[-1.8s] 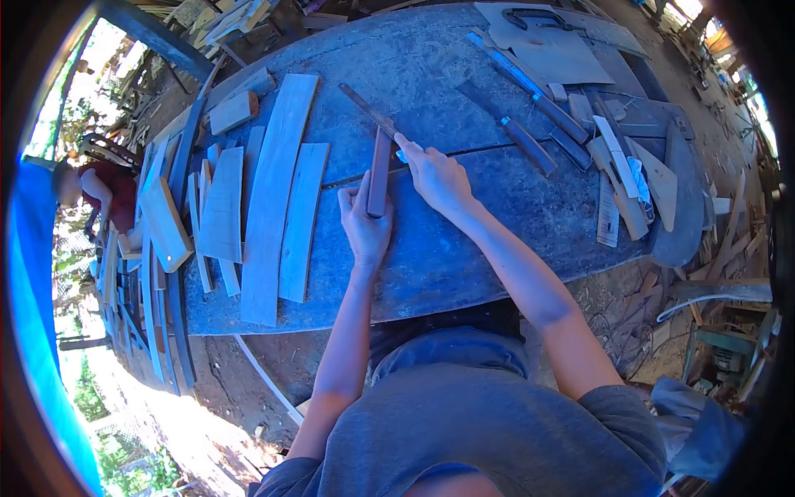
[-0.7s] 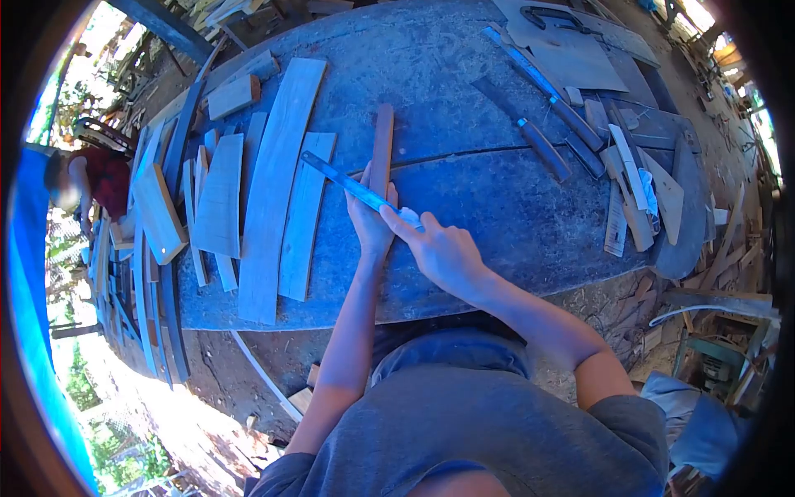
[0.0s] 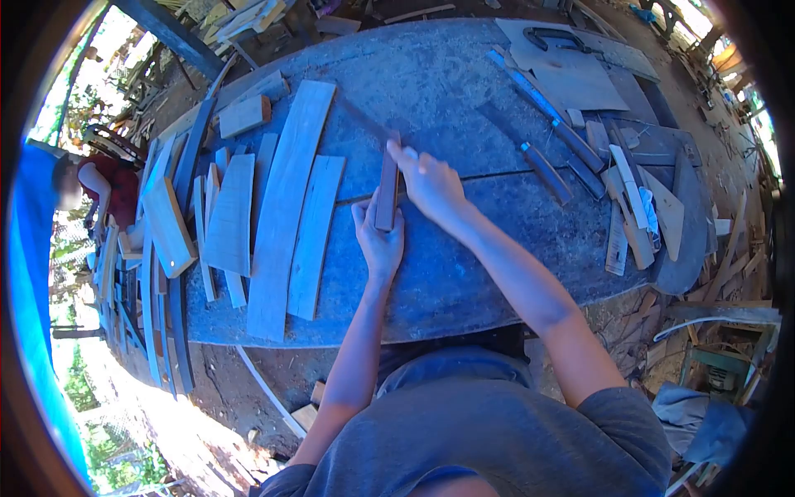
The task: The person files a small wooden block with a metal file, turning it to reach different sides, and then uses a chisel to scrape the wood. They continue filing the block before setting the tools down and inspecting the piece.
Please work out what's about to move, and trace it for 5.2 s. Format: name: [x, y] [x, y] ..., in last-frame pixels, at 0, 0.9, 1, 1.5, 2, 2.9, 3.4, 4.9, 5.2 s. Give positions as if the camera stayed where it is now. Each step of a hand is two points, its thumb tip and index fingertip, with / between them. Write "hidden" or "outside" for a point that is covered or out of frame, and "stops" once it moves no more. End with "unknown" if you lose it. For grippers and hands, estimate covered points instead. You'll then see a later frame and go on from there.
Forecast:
small reddish-brown wooden block: [388, 183] [387, 185] [389, 175] [390, 184] [391, 183] [379, 178] [373, 183] [380, 188] [385, 199]
metal file with white wrapped handle: [385, 139] [383, 153] [384, 196] [392, 169] [411, 125] [446, 139] [415, 153] [400, 136] [412, 147]
left hand: [397, 212]/[380, 187] [397, 211]/[379, 188] [396, 212]/[378, 189] [398, 212]/[381, 187] [398, 214]/[382, 188] [389, 206]/[356, 189] [384, 214]/[362, 198] [389, 219]/[375, 206] [369, 217]/[363, 205]
right hand: [409, 168]/[395, 140] [411, 190]/[388, 158] [418, 224]/[397, 193] [422, 208]/[401, 181] [423, 149]/[411, 125] [460, 171]/[457, 145] [440, 179]/[431, 154] [415, 160]/[403, 136] [427, 168]/[421, 153]

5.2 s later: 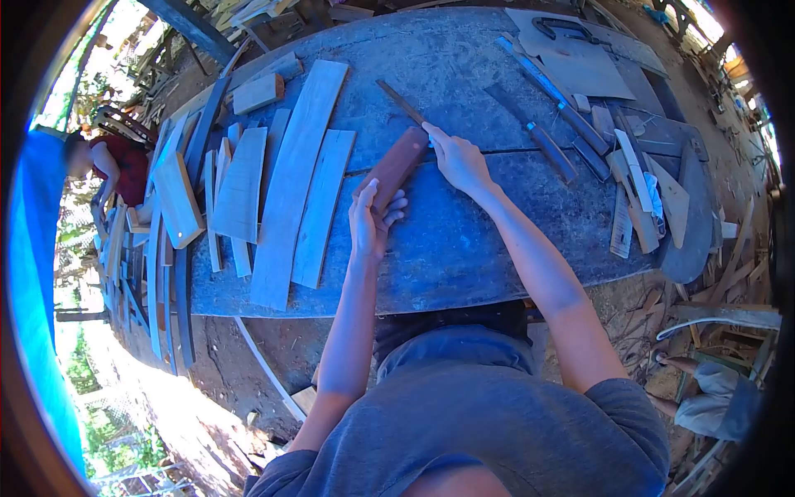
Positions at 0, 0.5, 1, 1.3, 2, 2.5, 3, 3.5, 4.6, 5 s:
small reddish-brown wooden block: [393, 169] [406, 181] [395, 180] [397, 179] [392, 169] [389, 167] [389, 166] [374, 168] [405, 216] [394, 197]
metal file with white wrapped handle: [421, 122] [413, 119] [397, 130] [395, 133] [393, 187] [387, 195] [391, 162] [376, 132] [461, 131] [459, 127]
left hand: [377, 185]/[371, 175] [391, 185]/[411, 187] [378, 185]/[397, 173] [380, 186]/[399, 173] [378, 185]/[395, 182] [375, 186]/[393, 187] [375, 181]/[391, 182] [369, 179]/[383, 174] [397, 235]/[398, 211] [389, 208]/[400, 204]
right hand: [434, 142]/[429, 128] [427, 141]/[419, 122] [419, 165]/[404, 134] [419, 170]/[404, 140] [422, 228]/[404, 198] [423, 230]/[402, 202] [421, 198]/[404, 169] [399, 156]/[382, 132] [422, 181]/[412, 140] [447, 161]/[453, 133]

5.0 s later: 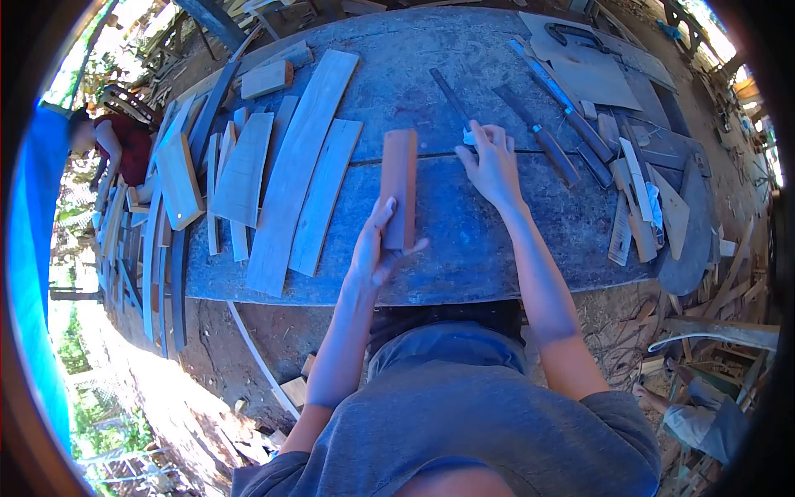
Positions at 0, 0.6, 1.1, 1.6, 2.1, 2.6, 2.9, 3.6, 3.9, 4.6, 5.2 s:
small reddish-brown wooden block: [397, 189] [388, 167] [381, 161] [384, 167] [386, 169] [383, 170] [384, 172] [379, 163] [379, 166] [365, 161] [370, 165]
metal file with white wrapped handle: [466, 124] [393, 191] [379, 166] [389, 127] [392, 123] [385, 159] [388, 122] [383, 144] [387, 150] [375, 123] [376, 153]
left hand: [392, 198]/[403, 196] [375, 185]/[393, 184] [367, 178]/[386, 174] [374, 178]/[391, 175] [373, 179]/[390, 176] [369, 180]/[387, 172] [372, 181]/[385, 163] [369, 173]/[383, 162] [370, 177]/[381, 164] [356, 169]/[371, 167] [359, 178]/[375, 173]
right hand: [452, 157]/[459, 129] [422, 229]/[411, 198] [408, 195]/[391, 170] [409, 156]/[394, 132] [412, 154]/[399, 129] [408, 186]/[393, 158] [404, 151]/[392, 125] [408, 166]/[393, 140] [413, 181]/[398, 160] [397, 150]/[383, 125] [409, 181]/[389, 155]

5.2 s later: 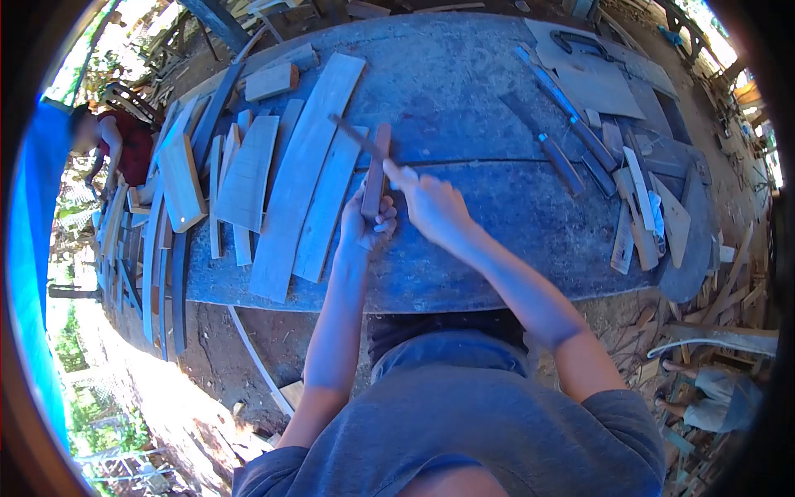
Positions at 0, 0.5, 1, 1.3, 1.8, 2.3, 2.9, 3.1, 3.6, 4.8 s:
small reddish-brown wooden block: [376, 171] [393, 184] [407, 176] [412, 175] [423, 206] [377, 172] [408, 173] [405, 167] [397, 154] [389, 148]
metal file with white wrapped handle: [384, 160] [458, 130] [464, 137] stops
wide chisel with dark wooden handle: [545, 142] [545, 142] [545, 142] [545, 142] [545, 142] [545, 142] [545, 142] [543, 140] [444, 214] [419, 222]
left hand: [365, 184]/[381, 179] [392, 193]/[399, 191] [431, 214]/[389, 178] [434, 216]/[390, 180] [425, 212]/[403, 191] [382, 171]/[394, 168] [387, 176]/[414, 168] [388, 175]/[409, 177] [388, 162]/[404, 151] [373, 157]/[380, 142]
right hand: [416, 189]/[396, 162] [467, 149]/[465, 119] [433, 188]/[428, 154] [439, 203]/[436, 170] [417, 233]/[439, 179] [424, 222]/[425, 184] [550, 164]/[560, 138] [546, 160]/[553, 133] [449, 248]/[457, 212] [422, 241]/[414, 205]

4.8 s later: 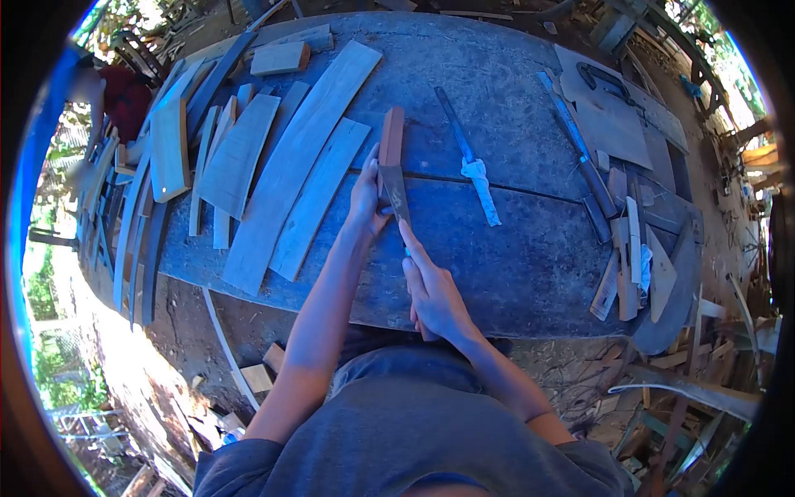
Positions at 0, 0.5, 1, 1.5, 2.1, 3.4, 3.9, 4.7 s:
small reddish-brown wooden block: [390, 154] [397, 155] [395, 158] [391, 160] [420, 200] [393, 191] [403, 186] [404, 183]
metal file with white wrapped handle: [470, 157] [470, 157] [470, 157] [470, 157] [470, 157] [473, 158] [412, 181] [401, 185]
wide chisel with dark wooden handle: [409, 242] [407, 234] [419, 218] [424, 166] hidden [530, 196] stops
left hand: [371, 161]/[382, 145] [376, 163]/[384, 146] [374, 167]/[385, 153] [372, 163]/[386, 150] [390, 196]/[427, 189] [369, 190]/[397, 190] [382, 195]/[394, 177] [380, 196]/[390, 178]
right hand: [408, 263]/[407, 224] [409, 255]/[411, 217] [421, 238]/[416, 206] [422, 172]/[421, 149] [525, 194]/[532, 158] [479, 179]/[489, 165] [432, 223]/[422, 189] [424, 225]/[409, 189]

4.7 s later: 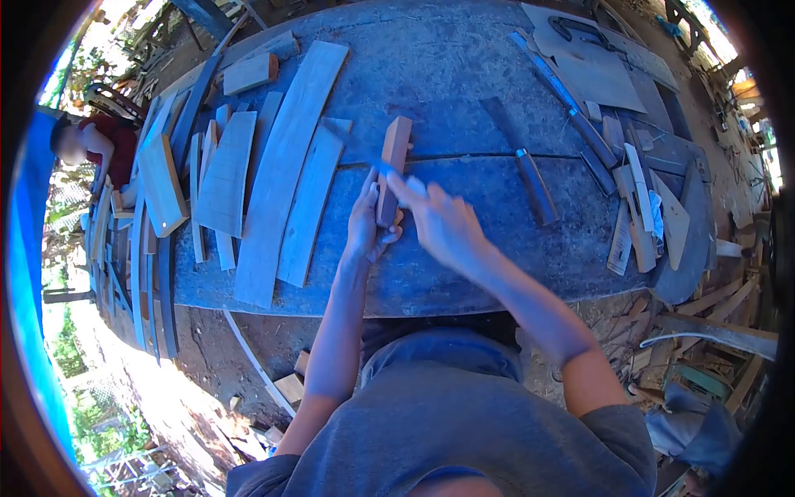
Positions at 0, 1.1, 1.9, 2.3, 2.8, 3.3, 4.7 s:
small reddish-brown wooden block: [393, 169] [378, 159] [382, 164] [383, 167] [405, 182] [393, 158] [389, 164]
metal file with white wrapped handle: [388, 171] [371, 180] [389, 135] [392, 127] [438, 139] [393, 190] [406, 137]
left hand: [371, 187]/[379, 167] [362, 184]/[375, 170] [371, 184]/[386, 171] [373, 185]/[386, 169] [380, 194]/[394, 175] [375, 179]/[389, 173] [371, 180]/[390, 165]
right hand: [419, 208]/[397, 174] [407, 223]/[382, 189] [412, 174]/[392, 140] [413, 167]/[396, 133] [453, 172]/[442, 141] [416, 226]/[403, 201] [425, 173]/[413, 142]

